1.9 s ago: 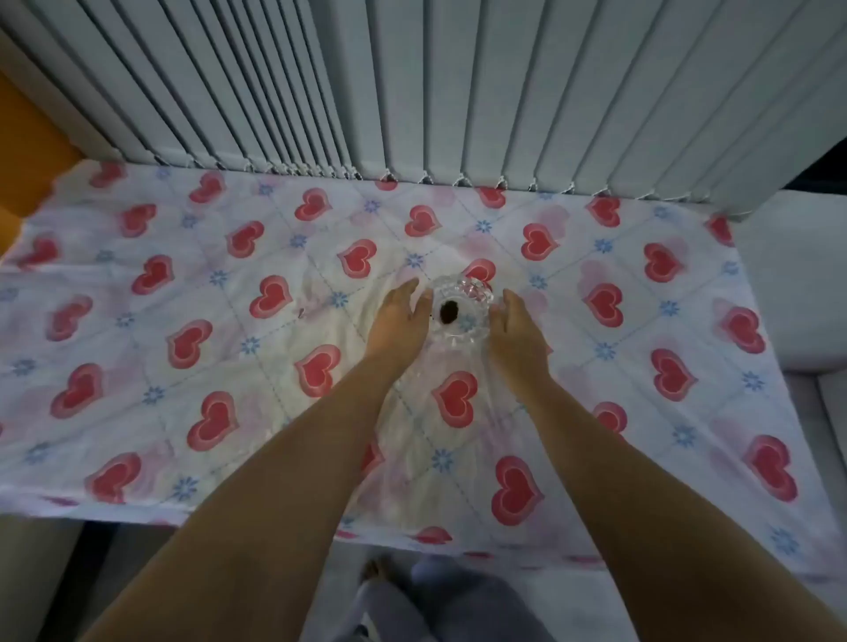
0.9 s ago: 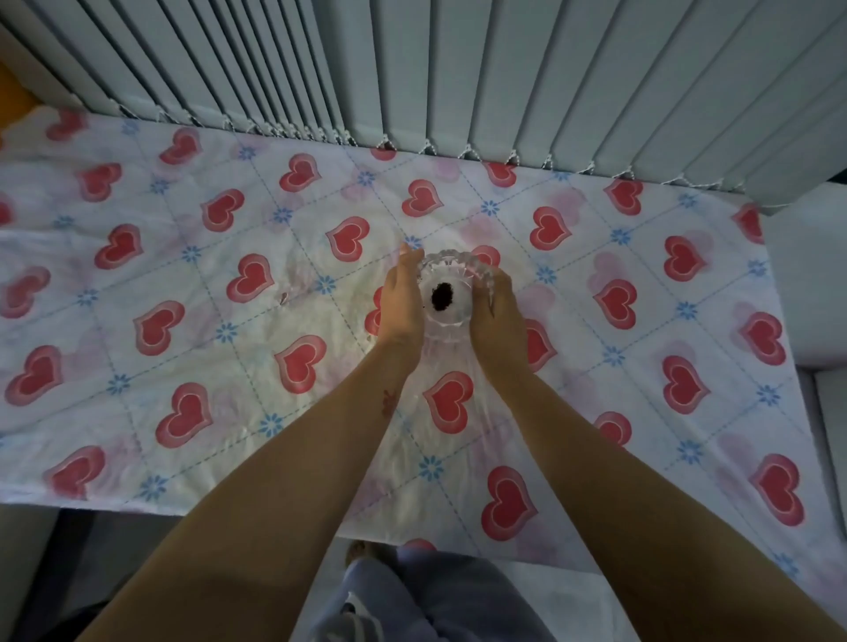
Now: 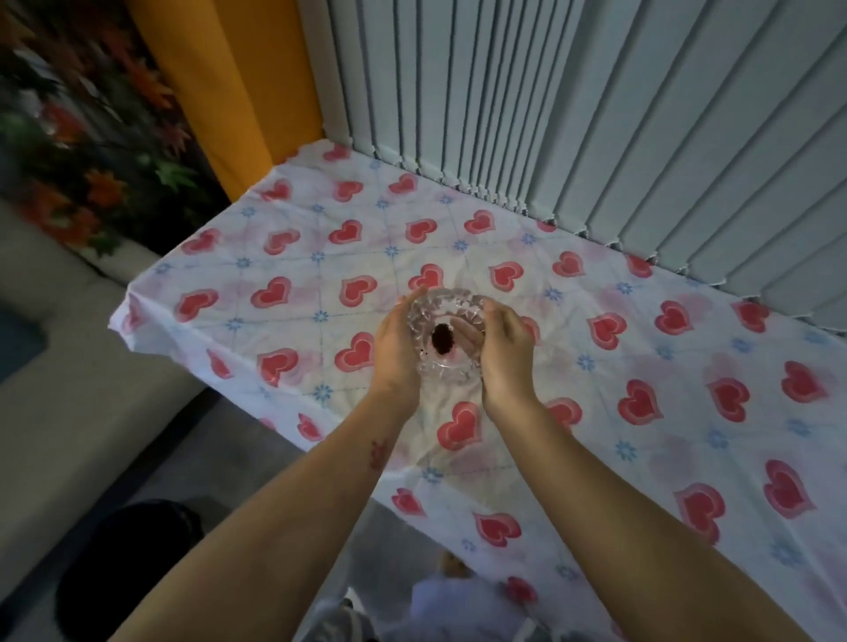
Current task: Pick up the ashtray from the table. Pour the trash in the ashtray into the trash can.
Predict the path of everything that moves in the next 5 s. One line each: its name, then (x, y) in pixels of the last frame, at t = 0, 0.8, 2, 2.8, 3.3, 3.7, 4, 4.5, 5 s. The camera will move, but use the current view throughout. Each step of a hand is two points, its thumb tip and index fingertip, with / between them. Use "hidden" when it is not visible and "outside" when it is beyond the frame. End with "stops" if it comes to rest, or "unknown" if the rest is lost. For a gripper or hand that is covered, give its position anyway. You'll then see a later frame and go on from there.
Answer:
clear glass ashtray: (449, 334) (1, 510) (123, 570) (154, 552) (167, 538) (157, 541) (166, 545) (175, 542) (153, 554)
small dark brown lump of trash: (442, 339) outside (121, 576) (156, 554) (171, 537) (158, 550) (156, 563) hidden hidden
left hand: (412, 298)/(433, 289) outside (73, 603)/(76, 590) (82, 624)/(68, 625) (72, 612)/(55, 609) (79, 606)/(61, 601) (77, 609)/(59, 604) (75, 616)/(54, 613) (74, 621)/(50, 621)
right hand: (487, 307)/(472, 303) (19, 460)/(25, 450) (123, 544)/(115, 545) (147, 531)/(140, 530) (152, 522)/(149, 516) (140, 528)/(134, 519) (147, 530)/(144, 522) (158, 526)/(151, 519) (138, 538)/(132, 531)

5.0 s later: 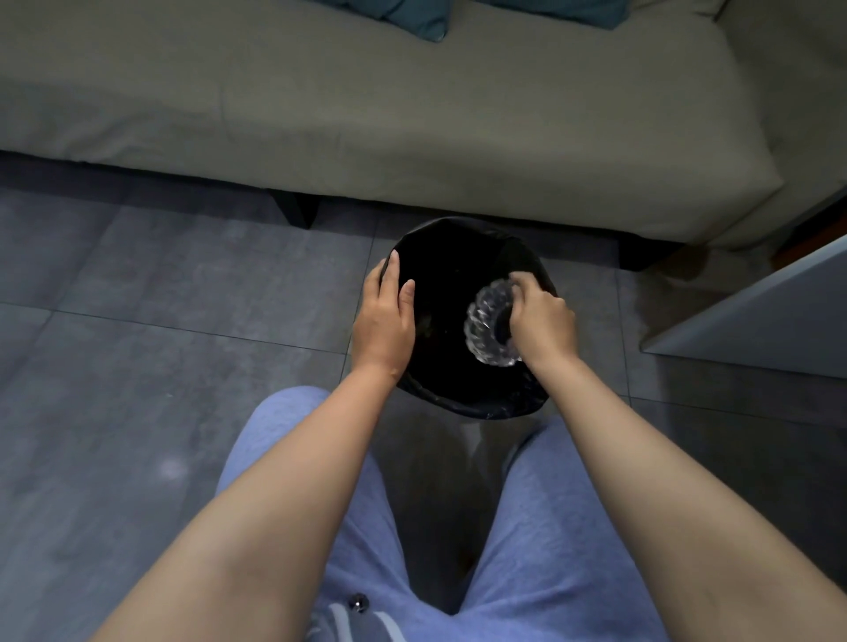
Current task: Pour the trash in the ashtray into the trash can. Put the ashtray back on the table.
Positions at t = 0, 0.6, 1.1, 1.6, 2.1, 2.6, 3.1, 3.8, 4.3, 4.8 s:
clear glass ashtray: (496, 323) (507, 326) (512, 323) (502, 319) (491, 312) (616, 180) hidden hidden hidden hidden
left hand: (406, 282)/(391, 252) (392, 282)/(374, 253) (400, 302)/(372, 272) (447, 287)/(424, 252) (455, 262)/(481, 266) (554, 79)/(601, 88) unknown
right hand: (521, 289)/(514, 274) (538, 296)/(527, 285) (551, 298)/(539, 281) (542, 293)/(533, 279) (533, 292)/(522, 274) (697, 148)/(661, 127) unknown

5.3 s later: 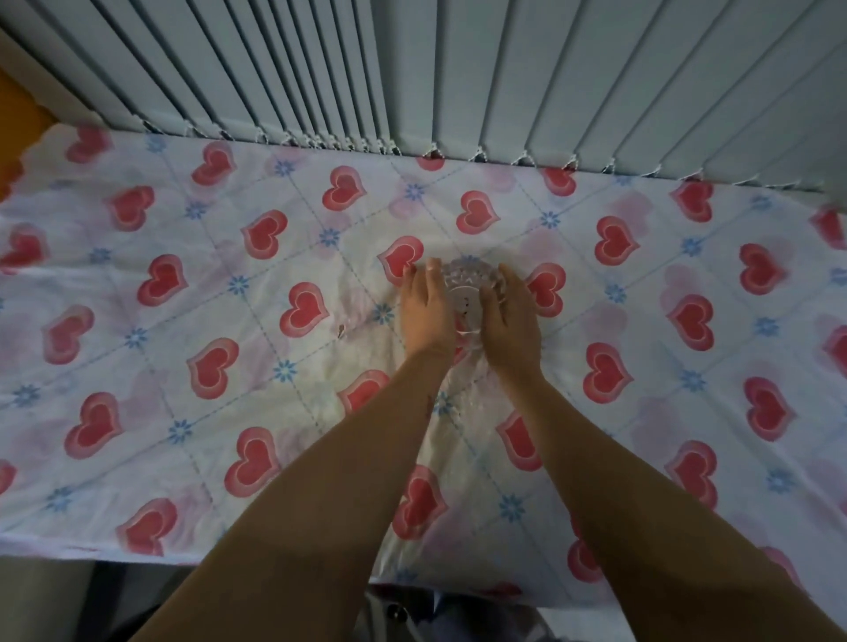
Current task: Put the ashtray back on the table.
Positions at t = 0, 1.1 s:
left hand: (432, 257)/(433, 262) (455, 314)/(429, 263)
right hand: (485, 287)/(496, 269) (488, 314)/(516, 276)

